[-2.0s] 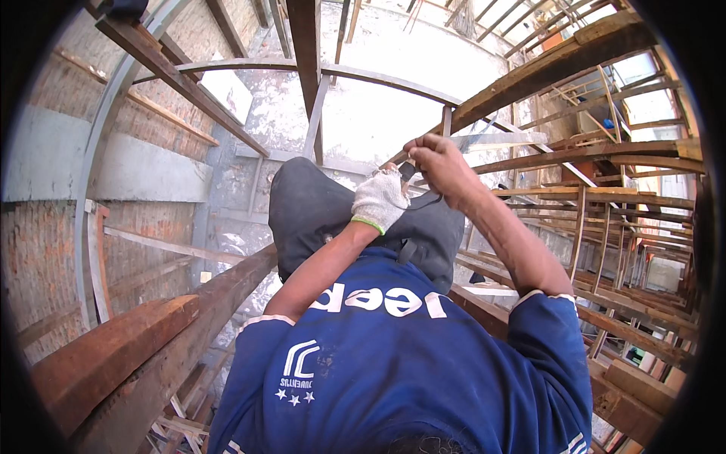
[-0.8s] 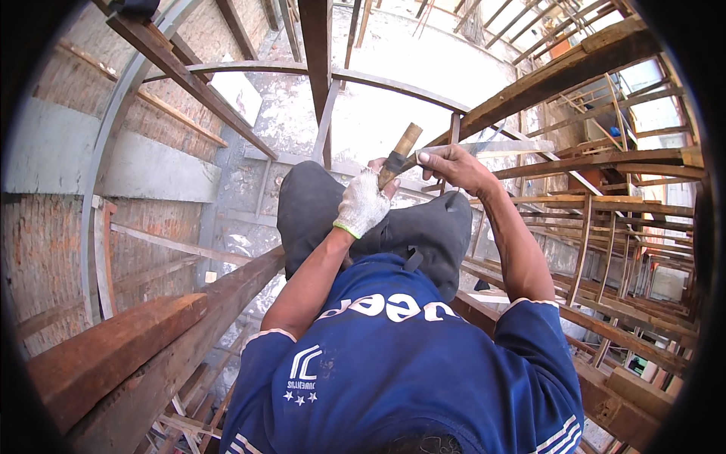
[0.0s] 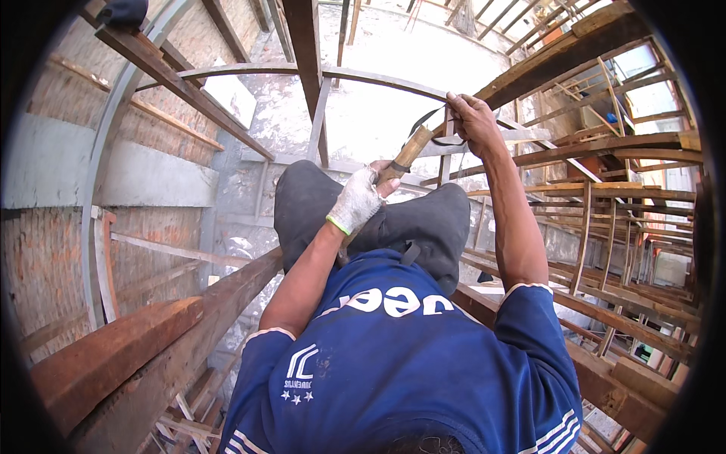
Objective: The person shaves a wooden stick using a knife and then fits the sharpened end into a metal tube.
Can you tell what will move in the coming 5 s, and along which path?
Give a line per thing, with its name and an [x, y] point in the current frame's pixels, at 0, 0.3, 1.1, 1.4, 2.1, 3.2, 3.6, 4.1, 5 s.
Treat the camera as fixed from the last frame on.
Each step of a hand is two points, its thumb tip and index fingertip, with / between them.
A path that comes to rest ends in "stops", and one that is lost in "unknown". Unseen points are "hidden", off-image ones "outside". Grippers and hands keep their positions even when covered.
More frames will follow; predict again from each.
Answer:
wooden-handled hammer: [385, 182] [375, 186] [354, 194] [359, 197] [364, 194] [351, 200] stops
black rubber strip: [437, 123] [430, 143] [373, 169] [390, 180] [382, 181] [360, 189] [356, 182] [363, 197] [347, 194]
left hand: [398, 182]/[392, 163] [387, 176]/[386, 162] [371, 181]/[362, 170] [376, 186]/[369, 173] [379, 194]/[375, 175] [335, 173]/[356, 189] [334, 173]/[357, 191] [339, 178]/[352, 191] [348, 191]/[342, 181]
right hand: [449, 92]/[442, 104] [436, 134]/[437, 147] [450, 237]/[441, 241] [447, 248]/[447, 244] [386, 188]/[389, 192] [375, 189]/[363, 189] [371, 184]/[356, 174] [375, 205]/[381, 208] [356, 192]/[360, 197]

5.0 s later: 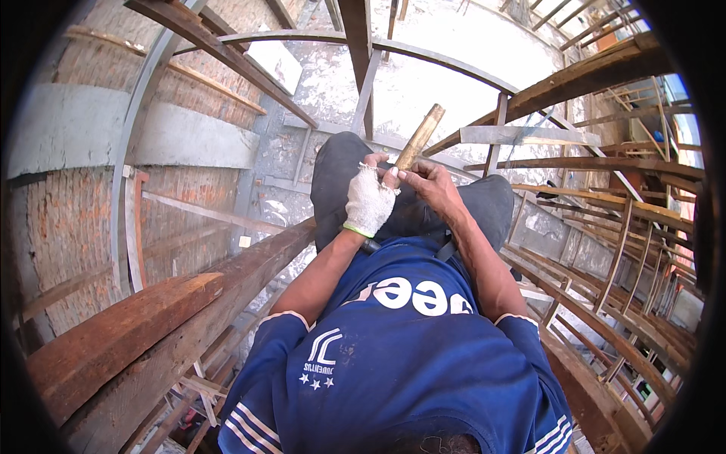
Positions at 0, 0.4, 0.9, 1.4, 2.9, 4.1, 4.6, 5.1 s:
wooden-handled hammer: [394, 176] [394, 177] [391, 172] [387, 164] [390, 170] [425, 230] [425, 234] [415, 214]
black rubber strip: [391, 173] [395, 173] [408, 183] [406, 159] [398, 162] [428, 201] [413, 162] [403, 177]
left hand: [393, 170]/[387, 159] [397, 189]/[389, 166] [397, 179]/[387, 161] [394, 165]/[388, 160] [382, 153]/[395, 165] [424, 230]/[417, 229] [429, 234]/[424, 218] [420, 214]/[412, 209]
right hand: [401, 172]/[404, 178] [400, 171]/[402, 178] [414, 195]/[427, 208] [425, 162]/[422, 161] [408, 162]/[412, 173] [422, 176]/[424, 180] [412, 191]/[406, 184] [414, 197]/[434, 197]

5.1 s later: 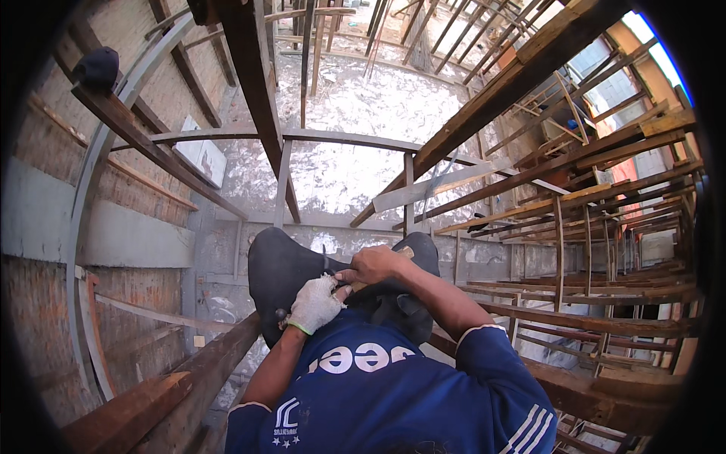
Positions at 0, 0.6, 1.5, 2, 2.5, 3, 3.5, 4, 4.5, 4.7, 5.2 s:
wooden-handled hammer: [344, 292] [347, 289] [339, 287] [311, 257] [310, 260] [309, 260] [330, 267] [320, 266] [310, 262] stops
black rubber strip: [326, 261] [322, 254] [323, 238] [308, 234] [322, 261] [323, 261] [308, 262] [287, 264] [330, 257] [333, 255] [326, 256]
left hand: [348, 291]/[341, 288] [347, 290]/[336, 287] [343, 281]/[336, 286] [305, 252]/[312, 266] [300, 248]/[311, 265] [307, 257]/[311, 263] [329, 263]/[330, 269] [319, 257]/[321, 262] [307, 258]/[311, 264] [314, 254]/[313, 265] [320, 254]/[316, 267]
right hand: [339, 278]/[358, 272] [328, 260]/[332, 264] [292, 192]/[292, 197] [321, 245]/[327, 253] [340, 271]/[346, 275] [341, 265]/[345, 270] [262, 261]/[271, 262] [276, 258]/[287, 259] [356, 255]/[361, 260] [343, 252]/[347, 255] [351, 241]/[358, 237]

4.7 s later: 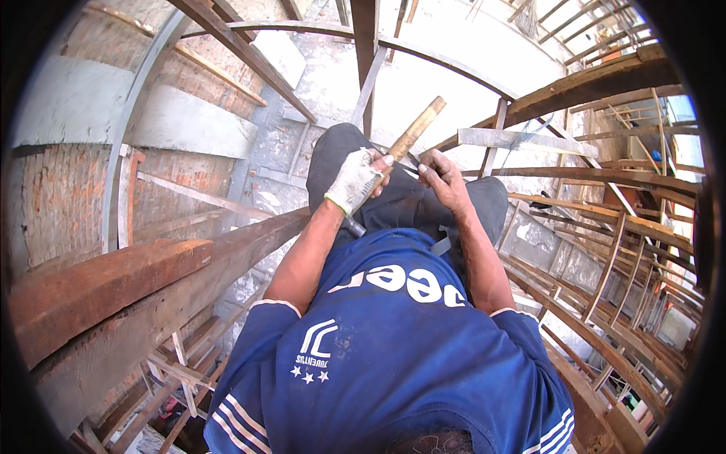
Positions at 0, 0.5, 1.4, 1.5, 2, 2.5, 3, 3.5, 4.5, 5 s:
wooden-handled hammer: [388, 162] [390, 162] [404, 197] [405, 197] [405, 204] [400, 199] [398, 186] [371, 149] [363, 146] [383, 156]
black rubber strip: [410, 165] [402, 163] [404, 186] [405, 184] [407, 164] [404, 164] [409, 111] [406, 109] [383, 155] [409, 144]
left hand: [391, 157]/[386, 169] [397, 159]/[388, 171] [408, 208]/[395, 192] [409, 209]/[395, 195] [406, 216]/[390, 208] [405, 210]/[388, 200] [402, 190]/[388, 180] [377, 150]/[364, 152] [374, 155]/[359, 142] [393, 150]/[385, 161]
right hand: [421, 164]/[424, 170] [436, 154]/[443, 153] [389, 166]/[383, 164] [395, 160]/[389, 156] [412, 146]/[394, 135] [401, 130]/[396, 117] [406, 19]/outside [412, 140]/[395, 61] [417, 184]/[404, 159] [400, 172]/[394, 152]

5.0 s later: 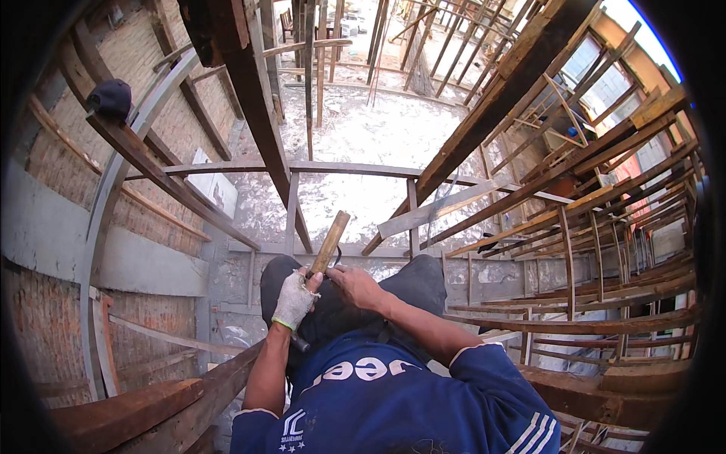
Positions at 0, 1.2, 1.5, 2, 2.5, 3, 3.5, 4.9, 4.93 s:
wooden-handled hammer: [314, 279] [320, 291] [323, 289] [328, 285] [329, 286] [323, 288] [313, 290] [306, 294] [305, 294]
black rubber strip: [334, 260] [338, 290] [323, 285] [328, 284] [333, 285] [327, 284] [315, 285] [309, 288] [309, 289]
left hand: [320, 272]/[317, 282] [327, 299]/[331, 295] [330, 300]/[327, 295] [334, 290]/[321, 288] [335, 292]/[319, 282] [335, 296]/[332, 288] [321, 294]/[322, 292] [316, 299]/[315, 298] [316, 299]/[314, 300]
right hand: [333, 286]/[324, 271] [328, 282]/[335, 286] [325, 283]/[328, 285] [335, 279]/[341, 284] [347, 283]/[358, 291] [334, 281]/[348, 285] [318, 281]/[313, 278] [317, 286]/[310, 277] [317, 287]/[310, 279]

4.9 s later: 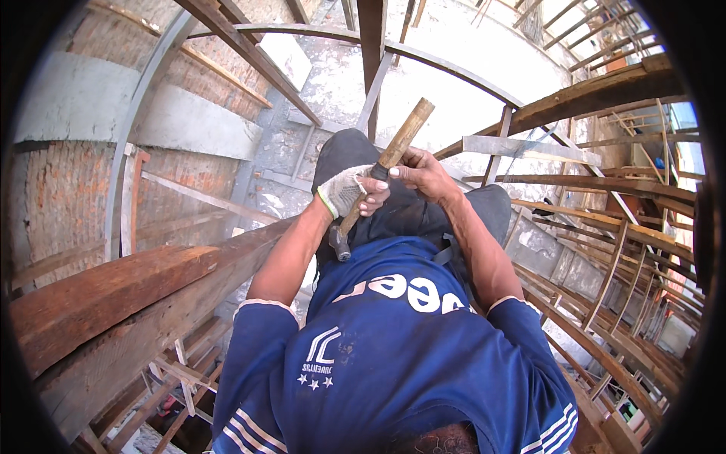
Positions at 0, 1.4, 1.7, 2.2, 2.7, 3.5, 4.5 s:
left hand: [386, 185]/[382, 185] [400, 181]/[397, 172] [392, 183]/[382, 167] [392, 176]/[373, 158] [399, 182]/[386, 162] [393, 172]/[377, 157] [387, 183]/[393, 176]
right hand: [391, 172]/[383, 161] [396, 158]/[393, 152] [391, 165]/[391, 163] [407, 170]/[409, 174] [400, 167]/[399, 163] [394, 160]/[394, 161] [391, 167]/[385, 159]

